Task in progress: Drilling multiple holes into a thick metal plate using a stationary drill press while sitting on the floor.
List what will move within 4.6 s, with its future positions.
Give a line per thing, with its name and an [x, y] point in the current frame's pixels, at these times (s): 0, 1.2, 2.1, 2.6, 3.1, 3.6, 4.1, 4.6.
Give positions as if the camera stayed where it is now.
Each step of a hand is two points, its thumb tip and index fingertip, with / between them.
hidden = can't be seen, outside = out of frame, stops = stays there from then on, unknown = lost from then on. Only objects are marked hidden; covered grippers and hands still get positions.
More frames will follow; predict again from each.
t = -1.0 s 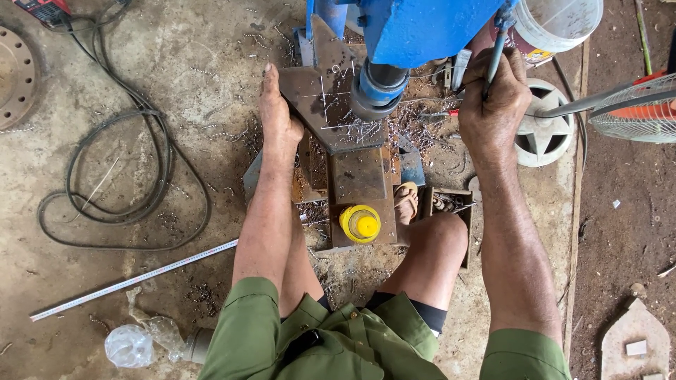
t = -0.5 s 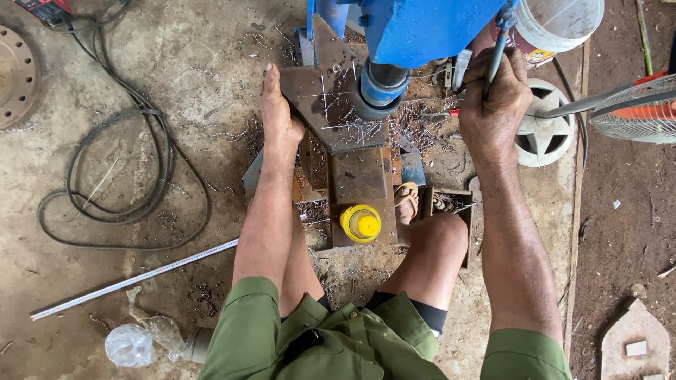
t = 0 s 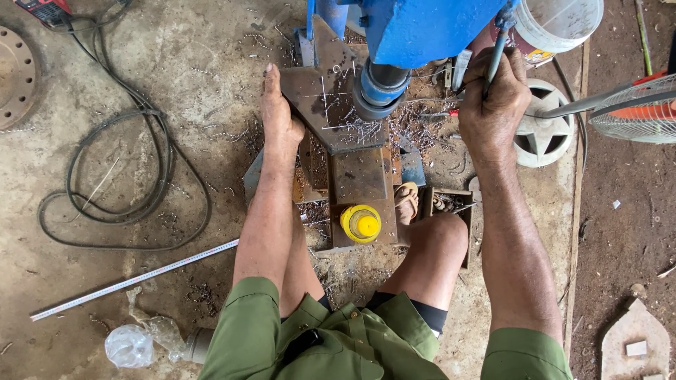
yellow plastic bottle: [361, 224] [361, 224] [361, 224] [389, 226] [395, 210] [394, 214] [361, 230] [364, 227]
left hand: [270, 68]/[284, 68] [268, 69]/[282, 68] [359, 258]/[339, 204] [384, 225]/[385, 225] [385, 206]/[393, 199] [389, 216]/[397, 202] [372, 249]/[360, 217] [367, 246]/[359, 212]
right hand: [484, 85]/[469, 76] [482, 82]/[469, 73] [483, 79]/[469, 71] [485, 78]/[474, 72] [483, 79]/[472, 67] [485, 81]/[471, 71] [479, 69]/[468, 66] [479, 76]/[468, 71]

